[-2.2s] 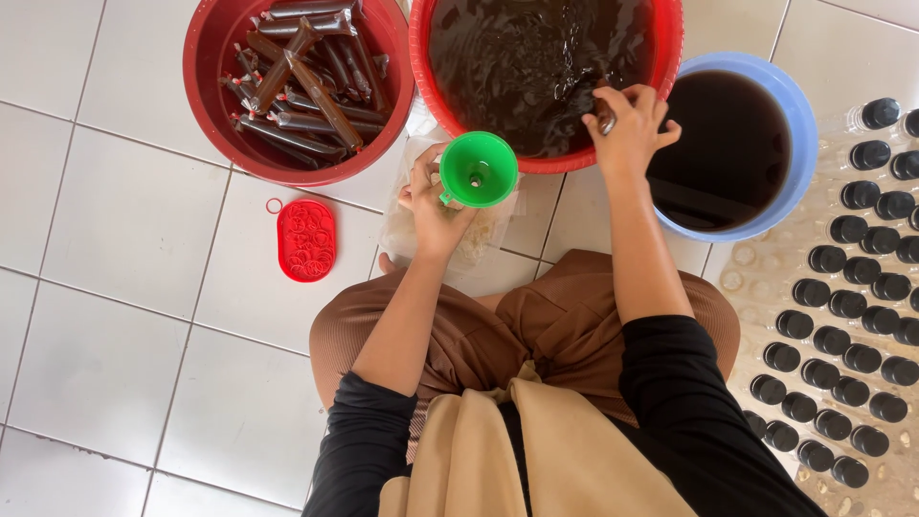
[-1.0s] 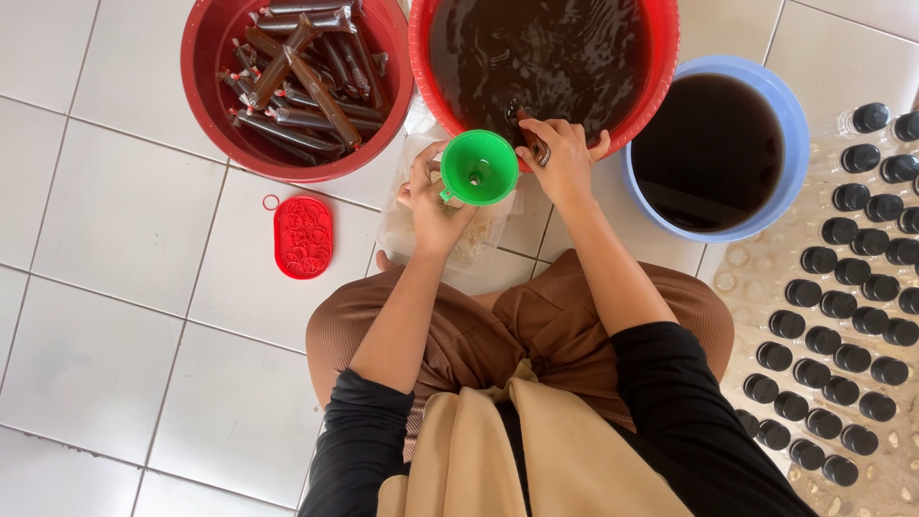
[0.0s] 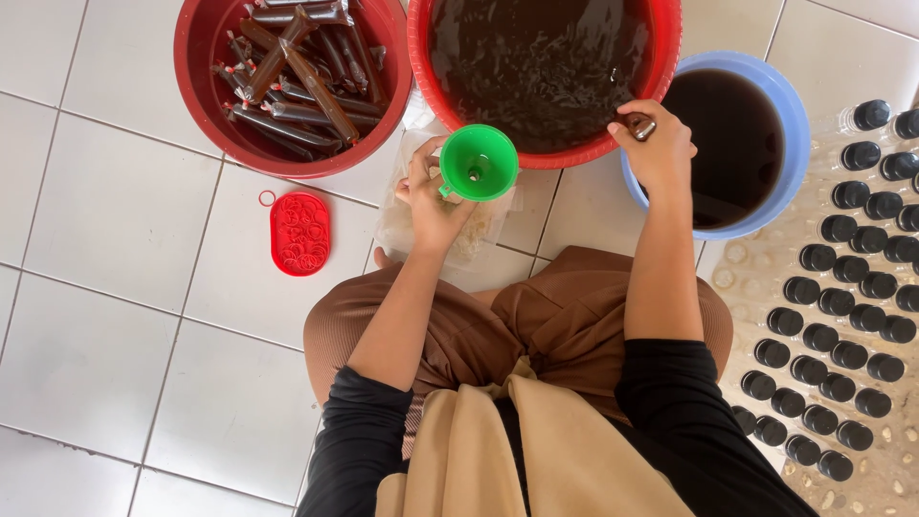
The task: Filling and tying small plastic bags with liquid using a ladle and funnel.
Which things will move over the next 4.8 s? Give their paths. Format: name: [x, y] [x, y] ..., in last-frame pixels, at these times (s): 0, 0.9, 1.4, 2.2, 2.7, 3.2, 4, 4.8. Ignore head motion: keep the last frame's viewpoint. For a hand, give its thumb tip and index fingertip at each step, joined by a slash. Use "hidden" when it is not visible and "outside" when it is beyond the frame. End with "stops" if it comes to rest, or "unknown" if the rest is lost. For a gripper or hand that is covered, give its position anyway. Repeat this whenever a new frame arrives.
green plastic funnel: [478, 162] [474, 161] [470, 159] [461, 151] [457, 146] [453, 145] [436, 166] [429, 170]
steel ladle with wooden handle: [632, 118] [584, 85] [618, 49] [592, 88] [609, 87] [593, 116] [549, 158] [543, 163]
left hand: [482, 179]/[471, 174] [474, 191]/[464, 198] [466, 192]/[451, 205] [470, 181]/[457, 179] [465, 179]/[452, 175] [462, 178]/[429, 144] [447, 170]/[436, 175] [438, 172]/[430, 177]
right hand: [610, 127]/[619, 115] [613, 115]/[621, 105] [635, 106]/[647, 92] [632, 100]/[639, 93] [668, 95]/[673, 90] [689, 142]/[684, 123] [631, 206]/[639, 183] [627, 226]/[631, 197]

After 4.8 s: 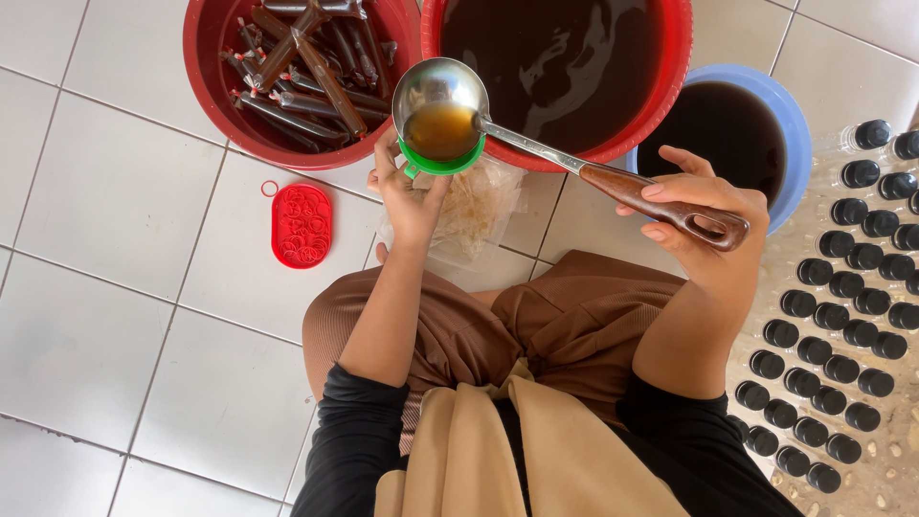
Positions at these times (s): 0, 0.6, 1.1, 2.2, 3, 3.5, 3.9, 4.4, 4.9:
green plastic funnel: [441, 165] [439, 165] [438, 164] [439, 161] [441, 136] stops
steel ladle with wooden handle: [564, 161] [564, 156] [564, 156] [567, 153] [636, 91] [648, 88] [628, 100] stops
right hand: [647, 227]/[652, 198] [645, 223]/[651, 194] [646, 225]/[655, 198] [650, 215]/[659, 205] [751, 142]/[760, 121] [712, 107]/[717, 105] [677, 106]/[685, 103] [697, 102]/[695, 106] [741, 142]/[739, 117]

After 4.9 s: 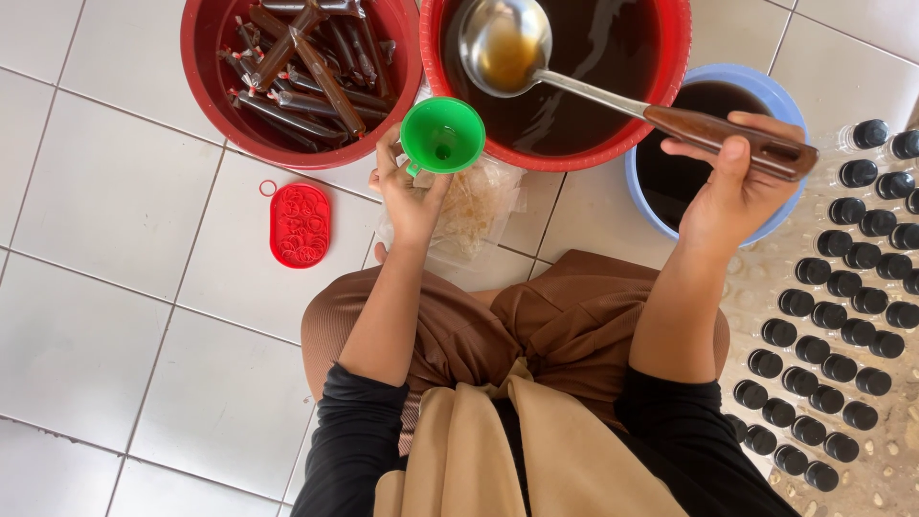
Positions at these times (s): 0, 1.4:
steel ladle with wooden handle: [627, 105] [583, 131]
right hand: [737, 140]/[735, 115] [693, 183]/[702, 161]

